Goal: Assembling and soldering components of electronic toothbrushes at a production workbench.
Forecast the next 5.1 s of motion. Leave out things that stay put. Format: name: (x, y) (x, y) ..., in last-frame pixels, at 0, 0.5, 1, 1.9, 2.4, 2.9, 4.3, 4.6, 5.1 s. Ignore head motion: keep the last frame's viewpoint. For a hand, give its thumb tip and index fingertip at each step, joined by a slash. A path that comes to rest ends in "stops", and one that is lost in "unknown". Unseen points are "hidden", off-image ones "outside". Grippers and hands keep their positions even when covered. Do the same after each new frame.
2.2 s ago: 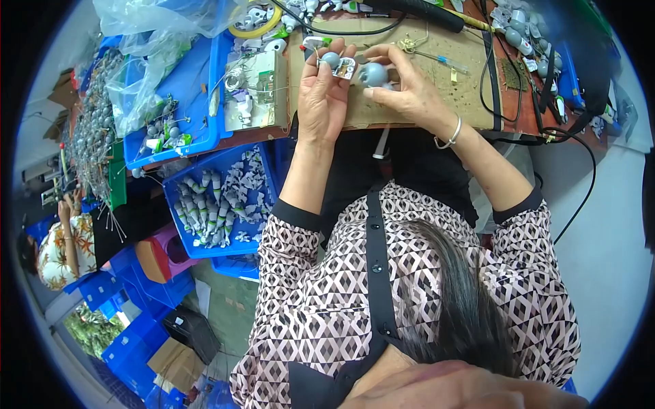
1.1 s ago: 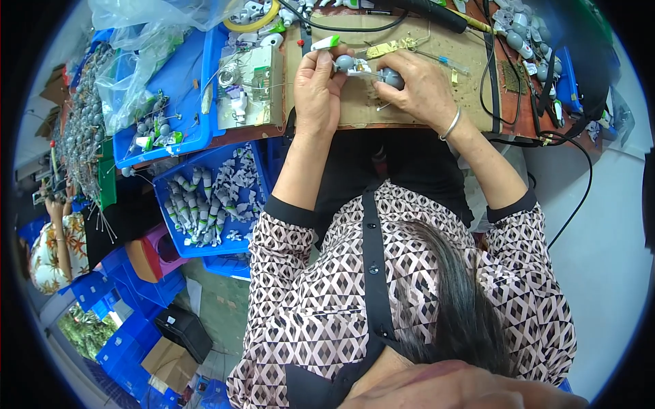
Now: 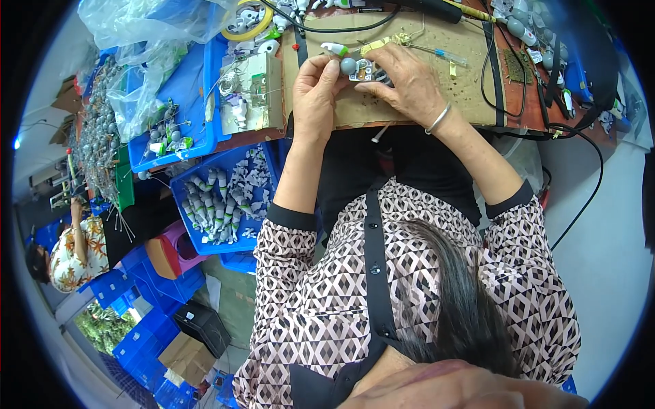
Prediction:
grey ball joint with circuit board and wired green-white tip: (350, 66) (342, 65) (348, 69) (347, 61) (333, 39) (331, 41) (342, 39) stops
grey rounded plastic housing: (381, 76) (380, 77) (384, 74) (377, 79) (346, 65) (346, 66) (332, 66) stops
left hand: (331, 62)/(336, 60) (321, 60)/(325, 60) (335, 65)/(333, 62) (321, 61)/(331, 53) (347, 71)/(343, 48) (345, 66)/(343, 48) (335, 60)/(331, 40) (334, 64)/(329, 49) (330, 61)/(325, 44)
right hand: (362, 83)/(368, 55) (365, 84)/(367, 55) (379, 85)/(377, 59) (375, 70)/(364, 71) (356, 71)/(352, 46) (353, 81)/(349, 46) (351, 99)/(353, 95) (358, 100)/(355, 98) (364, 99)/(360, 87)

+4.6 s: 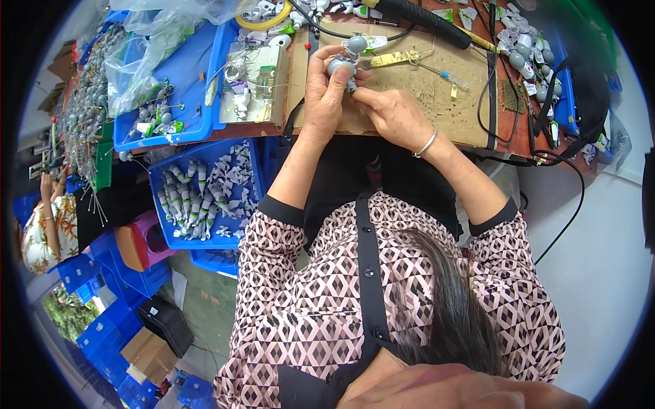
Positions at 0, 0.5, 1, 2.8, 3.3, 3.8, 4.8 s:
grey ball joint with circuit board and wired green-white tip: (356, 45) (357, 42) (393, 79) (415, 91) (414, 85) (394, 72) (390, 98)
grey rounded plastic housing: (341, 70) (343, 66) (365, 89) (383, 98) (383, 94) (363, 85) (362, 99)
left hand: (348, 66)/(344, 51) (344, 63)/(340, 45) (369, 89)/(375, 73) (396, 101)/(393, 90) (384, 92)/(387, 78) (363, 77)/(376, 70) (371, 100)/(366, 88)
right hand: (362, 105)/(359, 103) (371, 105)/(368, 93) (416, 6)/outside outside outside outside (451, 91)/(452, 81)

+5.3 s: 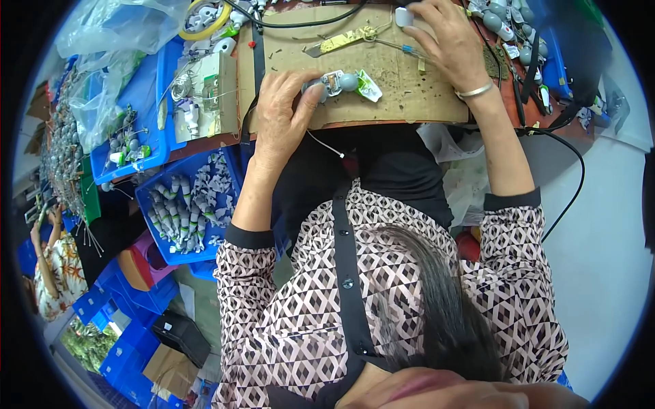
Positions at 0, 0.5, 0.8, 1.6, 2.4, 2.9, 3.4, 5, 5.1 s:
grey ball joint with circuit board and wired green-white tip: (349, 82) (350, 72) (345, 73) (348, 69) (344, 64) (350, 66) (353, 70) (346, 76) (347, 75)
grey rounded plastic housing: (316, 90) (322, 79) (318, 80) (322, 75) (319, 72) (321, 73) (325, 78) (333, 80) (334, 80)
white plastic cover shell: (404, 16) (389, 20) (389, 20) (389, 20) (389, 20) hidden hidden hidden hidden
thin applicator tool with blue collar: (406, 49) (445, 34) (384, 71) (332, 79) (353, 58) (334, 68) (337, 63) hidden hidden
left hand: (321, 87)/(317, 77) (322, 76)/(320, 65) (321, 76)/(317, 65) (327, 75)/(319, 63) (326, 71)/(319, 61) (328, 74)/(321, 60) (334, 81)/(327, 65) (343, 84)/(334, 66) (343, 83)/(333, 66)
right hand: (413, 27)/(416, 10) (459, 33)/(461, 25) (414, 72)/(402, 57) (350, 73)/(357, 63) (378, 55)/(384, 45) (353, 62)/(378, 55) (353, 53)/(366, 43) (351, 67)/(357, 56) (351, 68)/(357, 58)

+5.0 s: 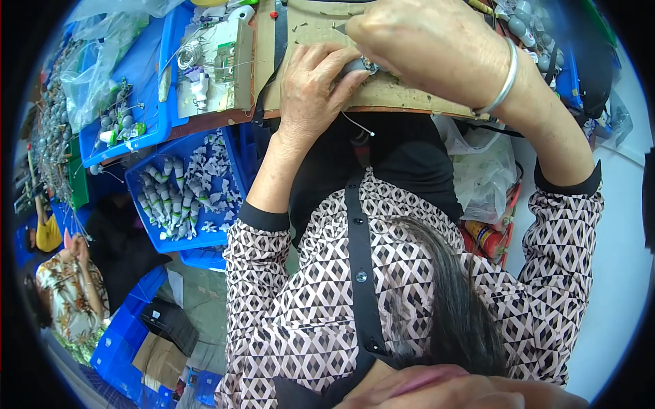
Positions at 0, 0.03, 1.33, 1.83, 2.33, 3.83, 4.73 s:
grey ball joint with circuit board and wired green-white tip: (372, 65) (372, 65) (379, 55) (364, 54) (360, 53) (374, 53) (377, 49)
grey rounded plastic housing: (354, 69) (355, 68) (343, 59) (328, 61) (334, 59) (344, 67) (345, 73)
white plastic cover shell: hidden hidden (435, 5) (417, 70) (368, 51) (362, 58) (364, 57)
left hand: (364, 73)/(357, 54) (364, 73)/(356, 54) (352, 60)/(341, 47) (336, 61)/(326, 50) (340, 63)/(326, 49) (332, 87)/(339, 50) (334, 87)/(324, 57)
right hand: (387, 58)/(394, 48) (387, 59)/(393, 49) (441, 5)/outside (423, 64)/(424, 46) (370, 62)/(365, 34) outside unknown

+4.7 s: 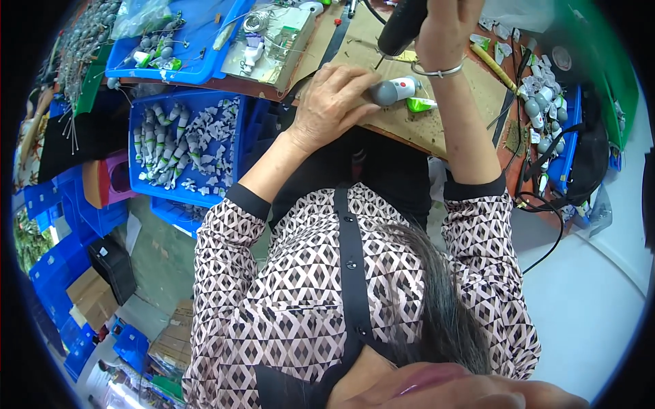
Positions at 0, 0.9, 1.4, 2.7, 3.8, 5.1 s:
grey ball joint with circuit board and wired green-white tip: (416, 86) (409, 80) (411, 82) (414, 108) (398, 35) (390, 64)
grey rounded plastic housing: (384, 94) (379, 90) (381, 90) (382, 99) (372, 61) (389, 100)
white plastic cover shell: (403, 88) (396, 84) (398, 85) (402, 100) (386, 45) (387, 81)
black electric screwdriver: (404, 22) (451, 14) (463, 39) (457, 60) (471, 56) (471, 56)
left hand: (369, 101)/(375, 75) (381, 70)/(376, 65) (383, 104)/(374, 73) (383, 112)/(386, 83) (355, 39)/(382, 48) (367, 38)/(389, 37)

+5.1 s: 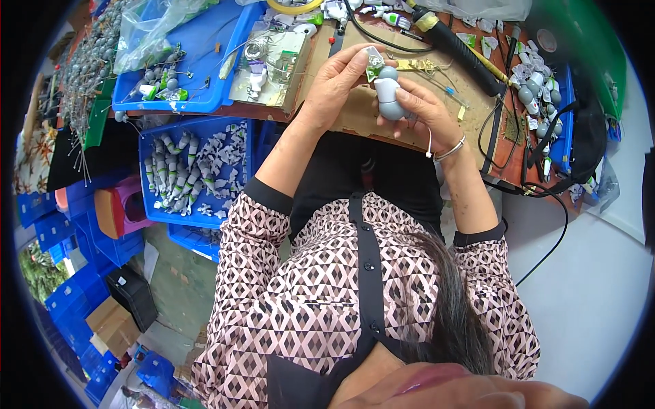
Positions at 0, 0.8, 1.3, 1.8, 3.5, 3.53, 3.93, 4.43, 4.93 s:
grey ball joint with circuit board and wired green-white tip: (387, 74) (373, 79) (373, 80) (375, 75) (363, 87) (363, 86) (348, 81) stops
grey rounded plastic housing: (391, 108) (369, 113) (373, 114) (376, 108) (351, 118) (351, 118) (343, 113) stops
white plastic cover shell: (387, 90) (368, 95) (370, 96) (374, 90) (356, 103) (355, 103) (345, 97) stops
small white plastic tip cover: hidden hidden hidden hidden hidden hidden hidden (380, 47) (350, 60)
left hand: (361, 52)/(383, 48) (364, 59)/(382, 55) (372, 69)/(380, 54) (383, 84)/(381, 59) (370, 71)/(378, 77) (368, 70)/(375, 77) (347, 61)/(359, 72) (348, 64)/(357, 75) (344, 61)/(358, 73)
right hand: (397, 91)/(376, 85) (379, 92)/(361, 98) (381, 91)/(365, 100) (383, 90)/(374, 94) (374, 68)/(380, 60) (374, 66)/(379, 58) (392, 19)/(397, 20) (378, 45)/(370, 42) (367, 61)/(364, 53)

